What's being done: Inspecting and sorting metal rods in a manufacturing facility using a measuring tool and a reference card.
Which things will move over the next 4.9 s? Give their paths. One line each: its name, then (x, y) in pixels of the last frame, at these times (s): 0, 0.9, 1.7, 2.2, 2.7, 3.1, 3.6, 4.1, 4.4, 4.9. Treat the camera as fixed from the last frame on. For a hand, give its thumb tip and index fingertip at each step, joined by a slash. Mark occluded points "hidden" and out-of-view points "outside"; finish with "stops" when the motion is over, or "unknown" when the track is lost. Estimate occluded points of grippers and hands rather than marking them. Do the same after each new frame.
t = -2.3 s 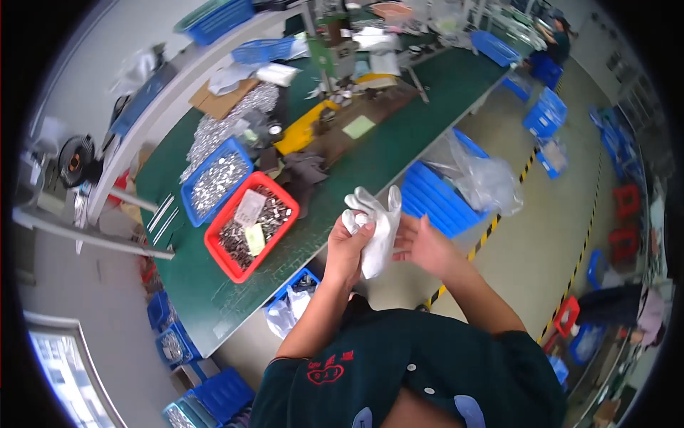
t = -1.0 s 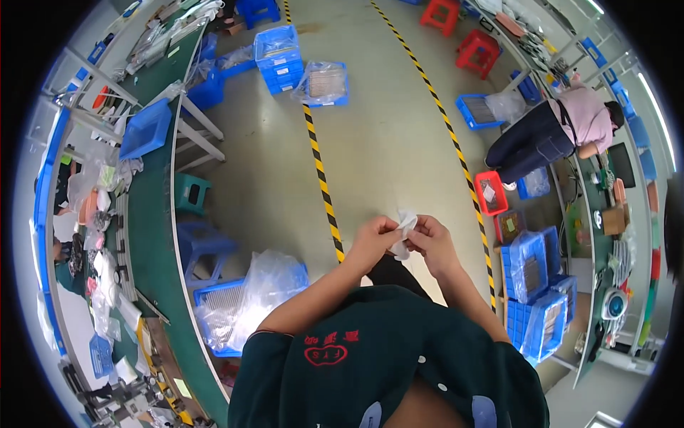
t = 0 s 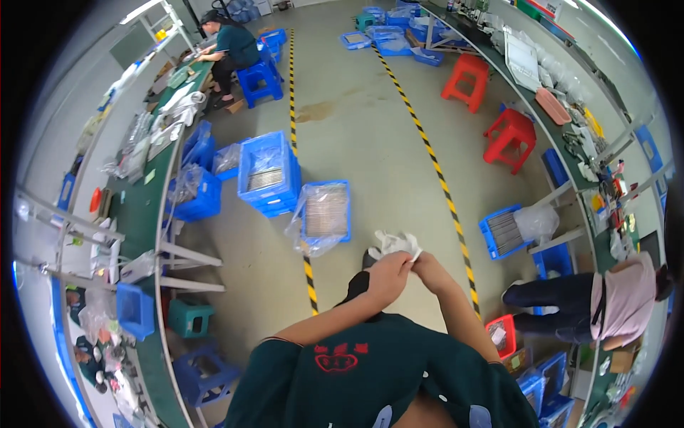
left hand: (410, 263)/(409, 259) (412, 84)/(413, 84) (368, 19)/(367, 17) (341, 8)/(340, 8) (328, 6)/(327, 6) (314, 8)/(316, 7) (310, 9)/(313, 8) outside outside outside
right hand: (407, 263)/(401, 257) (396, 70)/(385, 75) (351, 7)/(339, 9) (323, 1)/(318, 5) (311, 8)/(312, 13) (316, 31)/(317, 33) (304, 28)/(304, 30) (329, 17)/(330, 20) (349, 1)/(348, 4) (354, 5)/(353, 8)

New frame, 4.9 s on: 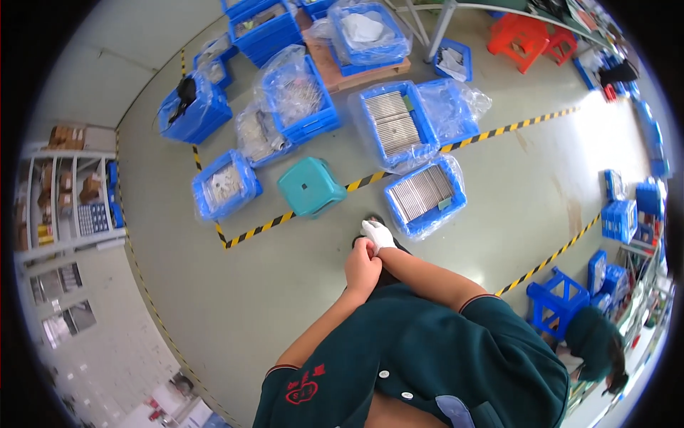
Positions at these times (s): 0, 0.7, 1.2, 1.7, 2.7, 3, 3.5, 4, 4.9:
left hand: (375, 256)/(371, 247) (373, 182)/(374, 174) (301, 162)/(299, 161) (290, 115)/(288, 116) (373, 123)/(376, 126) (380, 113)/(381, 117) (370, 126)/(372, 128) (363, 136)/(366, 139) (369, 143)/(372, 143)
right hand: (363, 223)/(365, 224) (368, 177)/(367, 183) (397, 201)/(403, 206) (362, 163)/(358, 168) (403, 134)/(394, 135) (386, 138)/(388, 145) (394, 145)/(395, 149) (412, 220)/(411, 220) (402, 201)/(400, 202)

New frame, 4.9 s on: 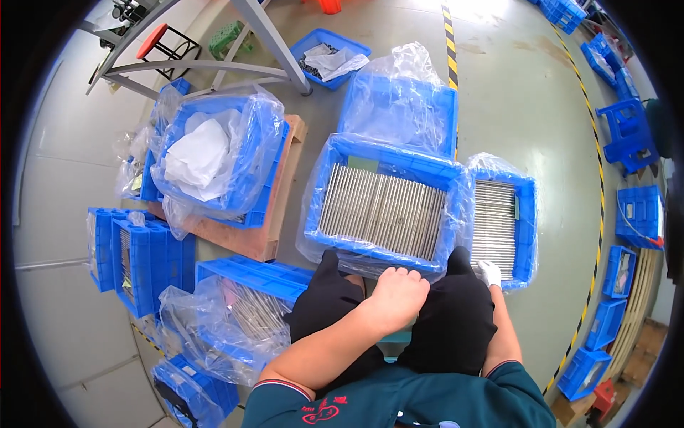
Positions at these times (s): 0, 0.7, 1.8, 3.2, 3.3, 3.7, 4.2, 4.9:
green reference card: (517, 208) (517, 208) (515, 200) (432, 225) (429, 221) (416, 196) (417, 190) (411, 194)
left hand: (412, 297)/(414, 290) (412, 294)/(416, 289) (399, 288)/(403, 271) (412, 235)/(415, 233) (410, 231)/(413, 229) (396, 216)/(399, 213) (402, 219)/(404, 219) (398, 222)/(396, 214)
right hand: (480, 260)/(478, 261) (483, 265)/(480, 266) (521, 213)/(519, 212) (480, 212)/(467, 202) (479, 207)/(464, 200) (439, 224)/(427, 218) (427, 220)/(420, 220) (432, 220)/(425, 224)

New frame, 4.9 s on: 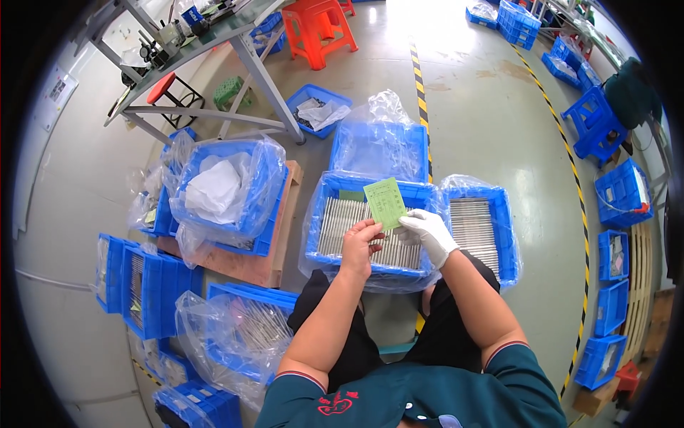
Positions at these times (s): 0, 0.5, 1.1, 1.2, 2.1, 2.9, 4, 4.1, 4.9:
green reference card: (386, 203) (389, 212) (378, 213) (371, 211) (375, 211) (382, 209) stops
left hand: (377, 225)/(377, 220) (391, 233)/(394, 229) (357, 225)/(358, 219) (351, 223)/(350, 218) (357, 224)/(355, 219) (364, 224)/(363, 217) unknown
right hand: (402, 217)/(399, 223) (413, 205)/(410, 209) (401, 209)/(398, 211) (394, 209)/(391, 211) (398, 201)/(392, 207) (407, 199)/(399, 203) stops

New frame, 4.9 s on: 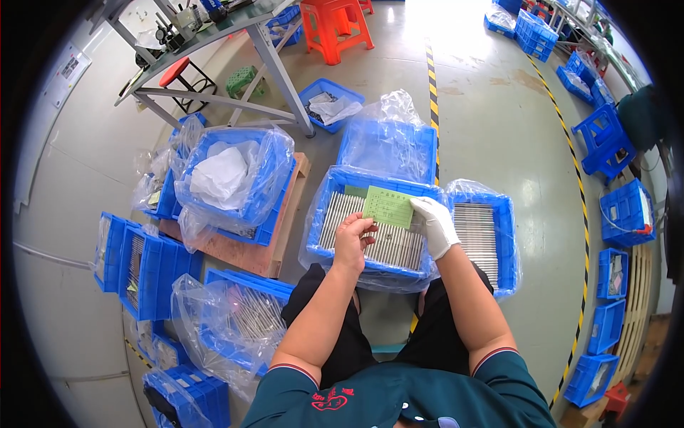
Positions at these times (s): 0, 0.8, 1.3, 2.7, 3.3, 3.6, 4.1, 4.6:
green reference card: (388, 207) (389, 207) hidden (502, 274) (505, 261) (504, 261) (497, 256) (501, 250)

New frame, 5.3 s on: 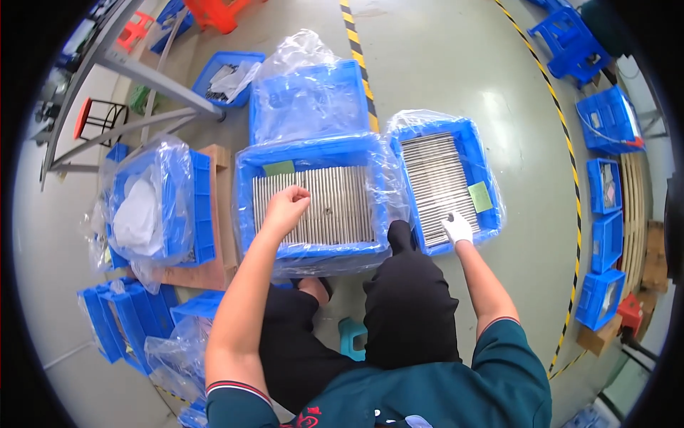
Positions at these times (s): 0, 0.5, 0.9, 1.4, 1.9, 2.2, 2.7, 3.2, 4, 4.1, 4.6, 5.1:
bunch of metal rods: hidden hidden (445, 215) (444, 211) (452, 192) (436, 174) (309, 223) (311, 216) (291, 214) (291, 215) (331, 200) (371, 193)
small metal ring gauge: (327, 212) (327, 212) (330, 209) hidden hidden hidden (214, 278) (233, 262) (249, 255) (258, 256) hidden hidden
left hand: (307, 200)/(308, 197) (312, 212)/(308, 204) (329, 217)/(325, 207) (326, 218)/(326, 213) (302, 186)/(300, 183) (284, 224)/(282, 214) (227, 241)/(232, 237) (242, 231)/(257, 219) (261, 223)/(273, 220) (265, 225)/(278, 220) (307, 238)/(326, 245) (352, 242)/(370, 250)
right hand: (446, 220)/(450, 214) (457, 209)/(455, 203) (452, 208)/(451, 203) (457, 213)/(456, 213) (453, 203)/(453, 213) (436, 197)/(437, 201) (325, 249)/(334, 242) (318, 242)/(322, 234) (284, 239)/(292, 236) (284, 238)/(290, 236) (306, 201)/(314, 205) (349, 180)/(361, 195)

